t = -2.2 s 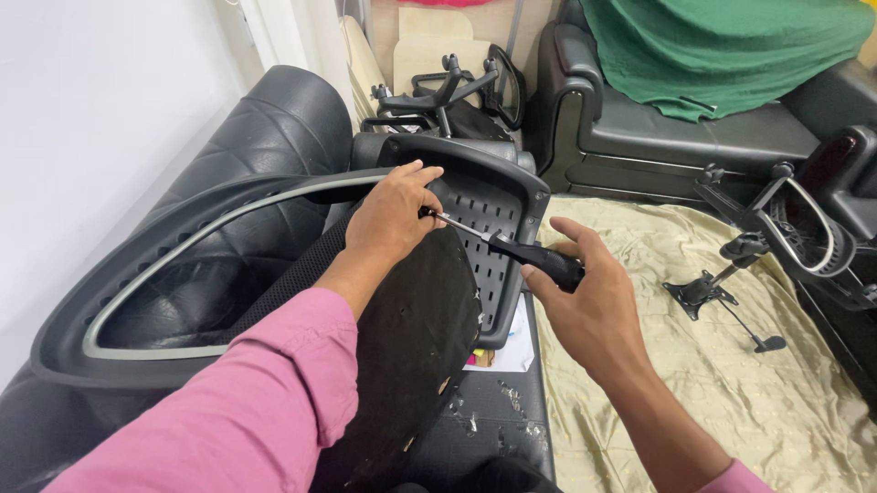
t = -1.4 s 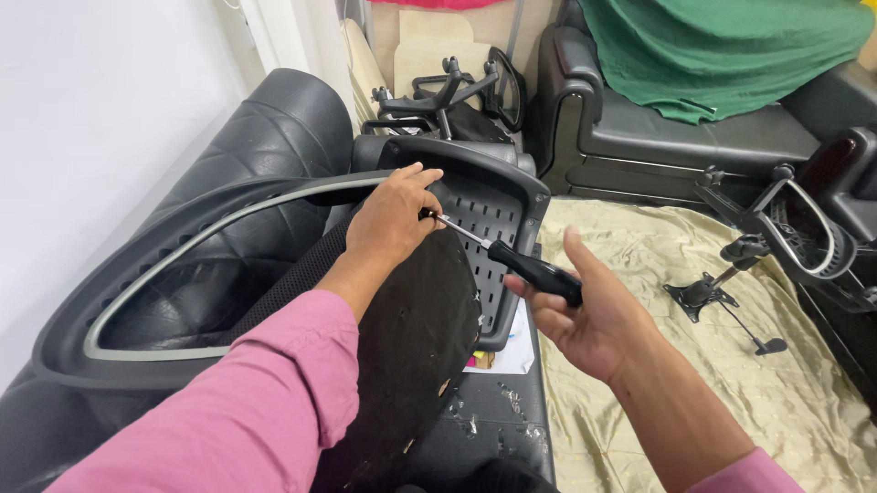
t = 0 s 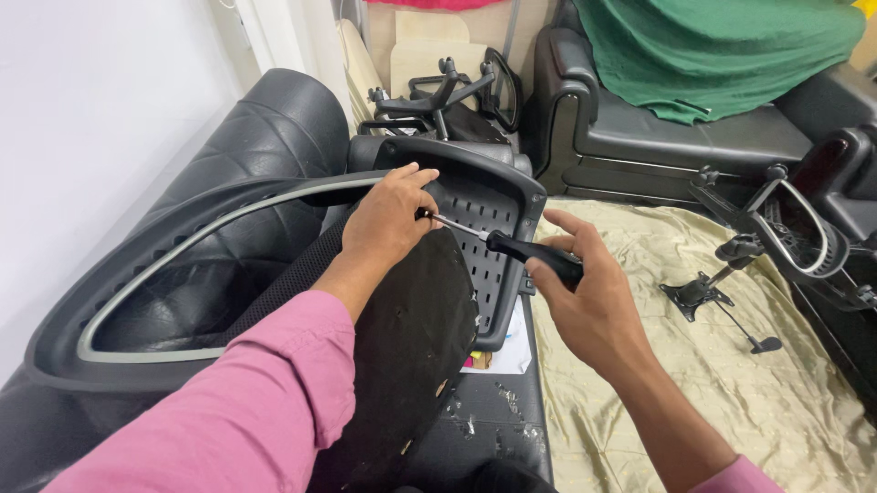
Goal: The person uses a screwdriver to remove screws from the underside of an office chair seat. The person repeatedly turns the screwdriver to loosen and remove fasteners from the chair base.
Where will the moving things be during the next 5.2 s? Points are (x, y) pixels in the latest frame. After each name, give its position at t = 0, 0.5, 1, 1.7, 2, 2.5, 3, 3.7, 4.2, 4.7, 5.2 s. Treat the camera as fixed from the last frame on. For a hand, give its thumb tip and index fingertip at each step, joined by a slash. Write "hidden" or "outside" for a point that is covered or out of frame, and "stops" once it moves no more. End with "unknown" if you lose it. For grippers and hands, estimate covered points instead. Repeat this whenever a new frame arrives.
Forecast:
right hand: (543, 266)/(557, 226) (547, 261)/(567, 238) (547, 268)/(552, 244) (532, 258)/(556, 256) (572, 237)/(532, 276) (542, 249)/(537, 242) (542, 235)/(538, 250) (557, 243)/(531, 249) (528, 252)/(528, 238) (522, 244)/(537, 232) (540, 245)/(551, 219)

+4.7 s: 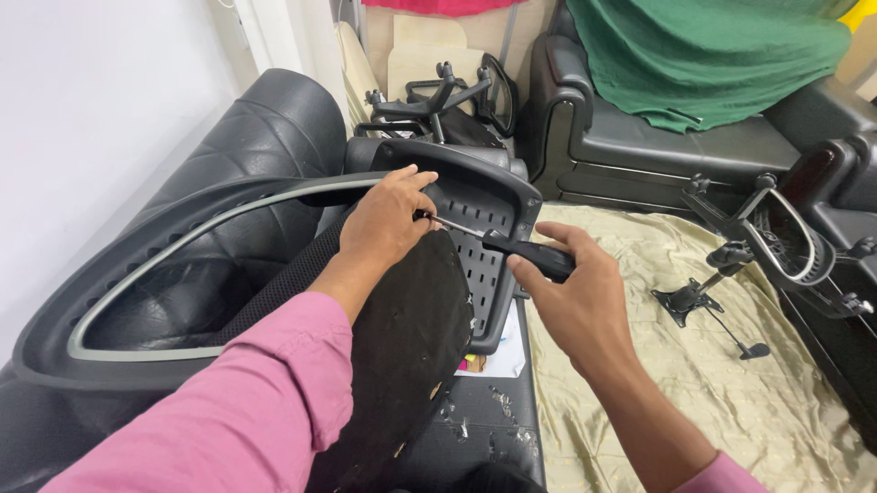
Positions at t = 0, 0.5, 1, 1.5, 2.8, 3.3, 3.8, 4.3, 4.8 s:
right hand: (519, 250)/(533, 238) (536, 251)/(546, 225) (537, 255)/(541, 239) (531, 242)/(532, 239) (534, 252)/(536, 242) (533, 242)/(548, 236) (533, 255)/(523, 262) (530, 243)/(528, 243) (513, 271)/(522, 247)

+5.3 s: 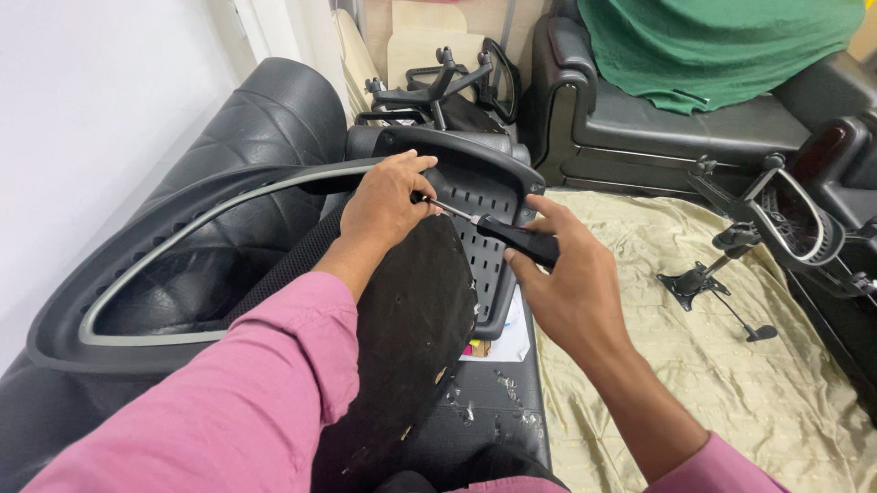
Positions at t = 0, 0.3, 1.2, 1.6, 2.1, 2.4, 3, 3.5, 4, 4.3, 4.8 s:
black-handled screwdriver: (502, 231) (503, 244) (502, 235) (502, 253) (501, 241) (505, 228) (504, 224) (501, 242) (503, 229) (503, 236) (509, 232)
right hand: (516, 242)/(525, 220) (552, 224)/(521, 255) (533, 256)/(548, 229) (553, 242)/(521, 260) (540, 221)/(517, 244) (520, 242)/(530, 215) (551, 206)/(531, 231) (544, 223)/(511, 248) (521, 230)/(529, 225) (521, 250)/(545, 214) (542, 217)/(531, 219)

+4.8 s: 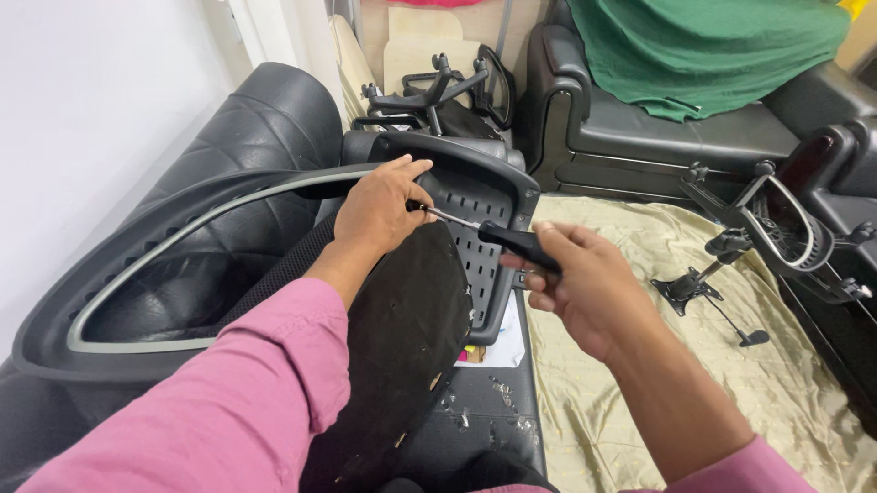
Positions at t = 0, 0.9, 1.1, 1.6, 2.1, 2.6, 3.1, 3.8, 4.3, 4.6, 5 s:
right hand: (535, 224)/(525, 226) (538, 216)/(513, 238) (507, 251)/(497, 240) (547, 212)/(510, 248) (534, 224)/(514, 231) (544, 207)/(500, 245) (523, 224)/(516, 232) (536, 223)/(529, 239) (546, 225)/(523, 256) (511, 254)/(540, 217) (526, 253)/(537, 221)

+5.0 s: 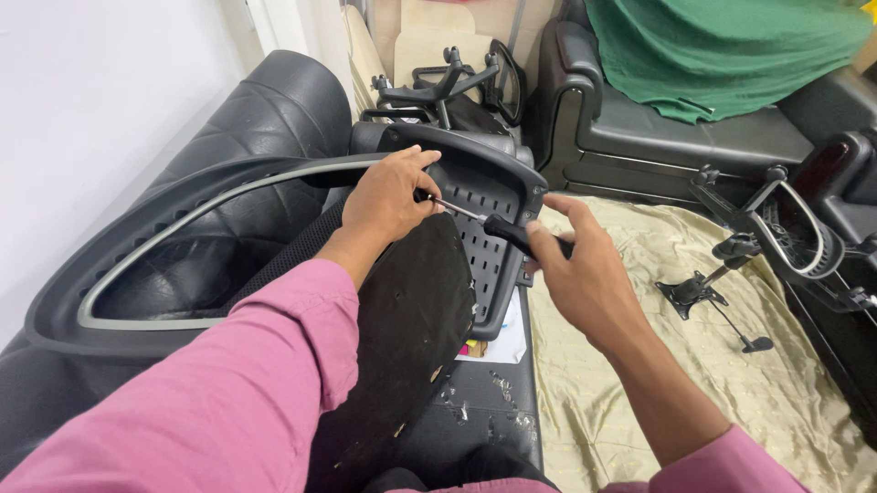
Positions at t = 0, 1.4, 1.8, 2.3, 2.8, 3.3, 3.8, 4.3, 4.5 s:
right hand: (534, 241)/(546, 211) (545, 209)/(533, 216) (530, 251)/(550, 205) (530, 229)/(565, 183) (536, 226)/(561, 194) (537, 235)/(551, 214) (534, 240)/(553, 217) (545, 233)/(542, 244) (525, 233)/(567, 198)

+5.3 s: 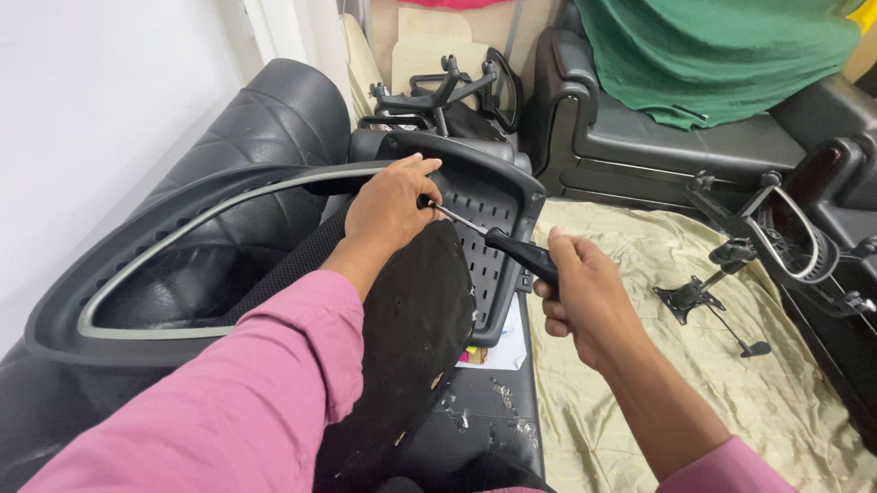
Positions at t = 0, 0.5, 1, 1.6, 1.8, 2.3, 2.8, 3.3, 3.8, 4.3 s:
right hand: (547, 233)/(551, 237) (567, 228)/(543, 248) (559, 230)/(537, 248) (540, 229)/(538, 229) (533, 234)/(527, 243) (537, 233)/(522, 241) (542, 224)/(522, 235) (561, 213)/(534, 239) (546, 220)/(523, 237) (555, 207)/(531, 232)

